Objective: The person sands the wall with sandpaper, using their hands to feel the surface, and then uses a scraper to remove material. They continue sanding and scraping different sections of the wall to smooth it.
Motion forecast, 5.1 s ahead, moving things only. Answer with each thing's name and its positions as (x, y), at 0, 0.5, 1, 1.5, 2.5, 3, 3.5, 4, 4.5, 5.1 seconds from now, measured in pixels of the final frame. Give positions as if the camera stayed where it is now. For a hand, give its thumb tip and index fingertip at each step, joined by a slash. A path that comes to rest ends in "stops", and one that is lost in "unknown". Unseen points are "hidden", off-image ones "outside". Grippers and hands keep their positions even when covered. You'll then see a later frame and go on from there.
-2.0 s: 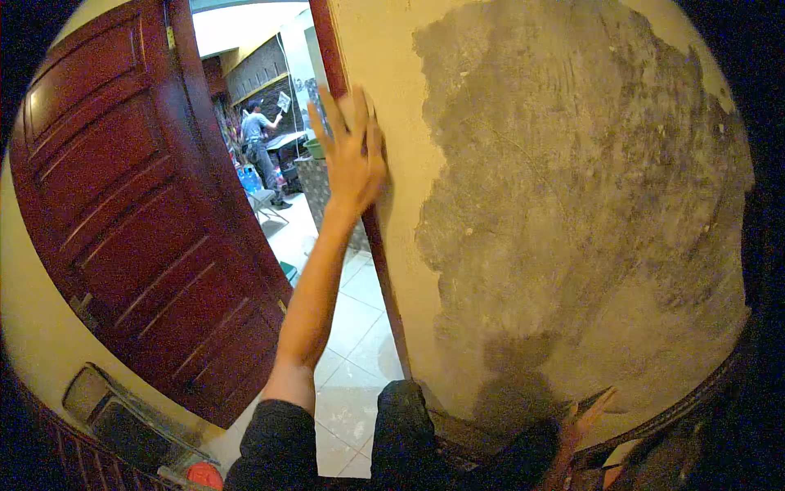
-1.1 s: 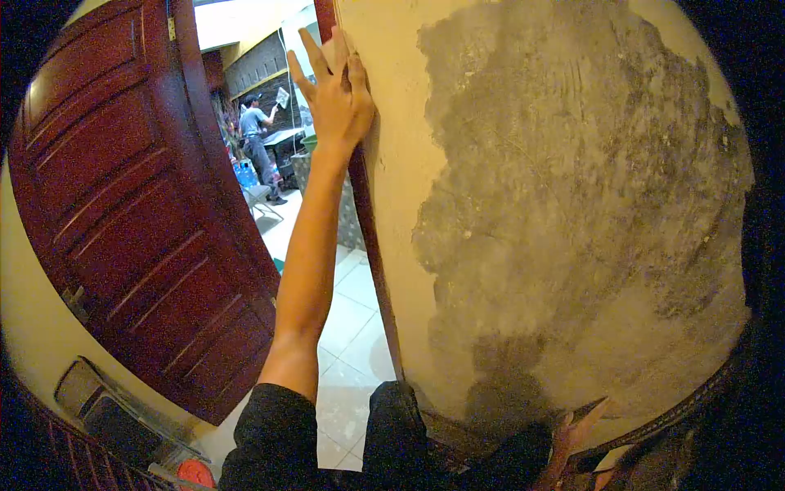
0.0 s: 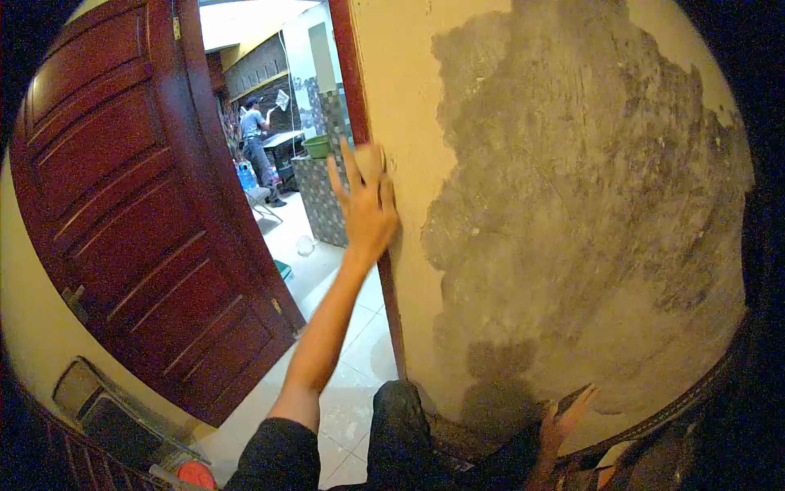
folded piece of sandpaper: (368, 163) (461, 386) (496, 408) (473, 409) (542, 402) (520, 392) (488, 379) (488, 316) (434, 276) (400, 200)
left hand: (385, 180)/(381, 148) (471, 392)/(475, 377) (483, 407)/(490, 404) (470, 413)/(479, 407) (341, 464)/(339, 472) outside outside (325, 334)/(335, 327) (405, 326)/(386, 315) (438, 348)/(402, 330)
right hand: (550, 408)/(579, 392) (536, 419)/(555, 401) (505, 416)/(506, 418) (479, 414)/(472, 401) (546, 408)/(542, 401) (527, 394)/(524, 387) (492, 385)/(490, 376) (500, 339)/(480, 311) (461, 289)/(429, 274) (424, 244)/(395, 227)

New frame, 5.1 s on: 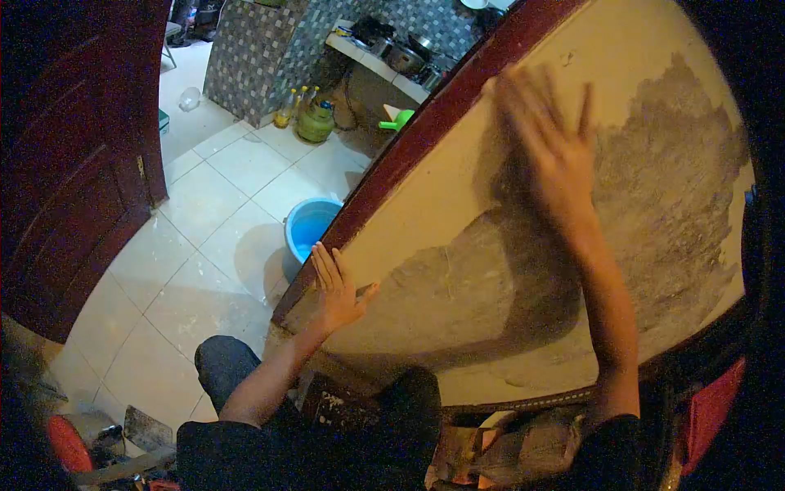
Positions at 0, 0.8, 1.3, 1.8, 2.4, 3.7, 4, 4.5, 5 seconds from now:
folded piece of sandpaper: (508, 95) (591, 52) (588, 64) (473, 141) (581, 51) (586, 73) (495, 140) (498, 153) (548, 116)
left hand: (374, 283)/(332, 248) (369, 298)/(333, 249) (355, 301)/(331, 252) stops
right hand: (497, 165)/(472, 119) (557, 108)/(537, 58) (562, 118)/(546, 69) (513, 157)/(482, 116) (572, 101)/(549, 57) (584, 121)/(573, 70) (534, 161)/(512, 115) (539, 163)/(512, 119) (572, 151)/(557, 102)

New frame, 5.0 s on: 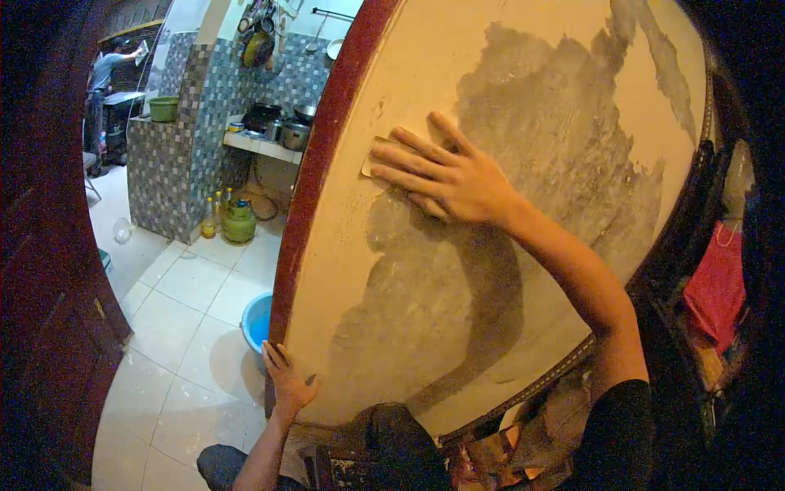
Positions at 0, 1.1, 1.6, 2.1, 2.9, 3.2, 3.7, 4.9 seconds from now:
folded piece of sandpaper: (381, 161) (421, 57) (443, 41) (432, 43) (397, 64) (380, 92) (408, 59) (374, 95)
right hand: (419, 177)/(382, 146) (423, 114)/(403, 62) (436, 88)/(426, 34) (428, 92)/(433, 33) (429, 93)/(400, 56) (418, 114)/(384, 75) (429, 101)/(402, 56) (396, 152)/(368, 95)

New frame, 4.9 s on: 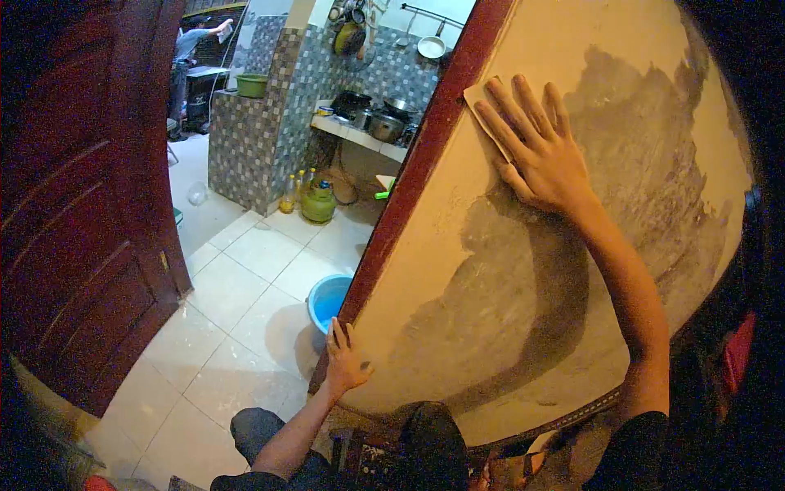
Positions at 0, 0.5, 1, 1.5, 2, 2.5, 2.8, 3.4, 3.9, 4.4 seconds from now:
folded piece of sandpaper: (486, 102) (484, 102) (487, 102) (507, 112) (499, 101) (524, 76) (518, 71) (434, 216) (426, 248) (417, 245)
right hand: (500, 159)/(481, 102) (504, 156)/(482, 101) (511, 154)/(482, 108) (531, 148)/(507, 97) (524, 150)/(488, 105) (528, 138)/(506, 86) (518, 144)/(492, 98) (484, 221)/(445, 195) (459, 280)/(422, 252) (453, 284)/(421, 248)

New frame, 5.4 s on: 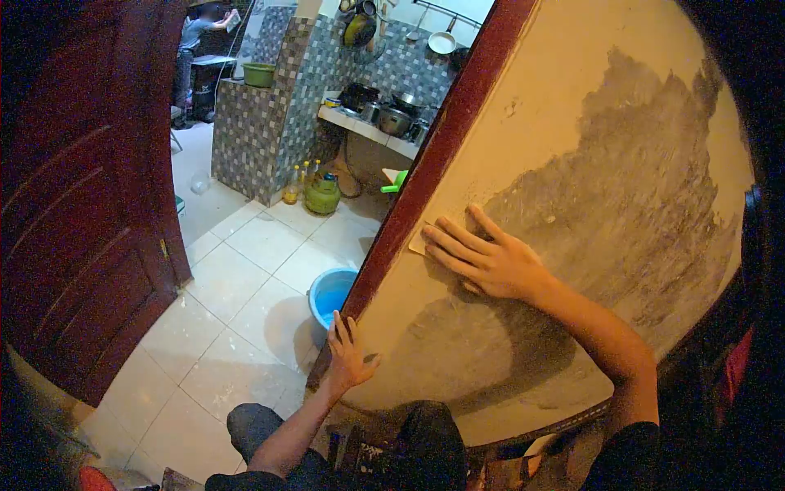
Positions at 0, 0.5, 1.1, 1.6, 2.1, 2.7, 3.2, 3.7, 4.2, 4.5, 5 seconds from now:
folded piece of sandpaper: (428, 243) (428, 242) (466, 153) (453, 201) (491, 162) (538, 102) (497, 153) (563, 168) (493, 210) (552, 127) (497, 211)
left hand: (379, 355)/(350, 319) (380, 359)/(350, 320) (394, 378)/(360, 335) (393, 379)/(359, 334) (393, 377)/(360, 334) (393, 379)/(359, 335) (378, 370)/(358, 334) (388, 371)/(358, 333) (384, 376)/(363, 342) (392, 380)/(368, 341) (397, 378)/(364, 342)
right hand: (460, 280)/(431, 245) (461, 273)/(433, 244) (498, 207)/(473, 164) (501, 215)/(472, 181) (522, 191)/(494, 154) (557, 147)/(544, 101) (498, 174)/(485, 141) (554, 213)/(547, 178) (528, 221)/(508, 184) (568, 169)/(553, 128) (540, 210)/(512, 181)

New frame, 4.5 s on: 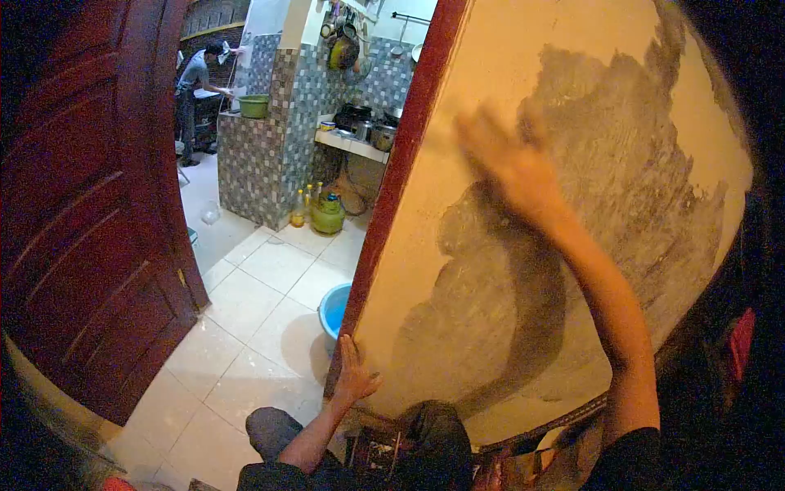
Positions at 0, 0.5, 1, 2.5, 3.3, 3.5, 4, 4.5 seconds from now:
folded piece of sandpaper: (466, 126) (428, 212) (511, 76) (415, 230) (464, 47) (461, 48) (464, 68) (447, 65)
right hand: (491, 162)/(465, 127) (471, 205)/(438, 184) (512, 145)/(493, 105) (464, 190)/(432, 169) (493, 88)/(472, 51) (495, 93)/(470, 52) (485, 97)/(473, 61) (473, 100)/(444, 59)

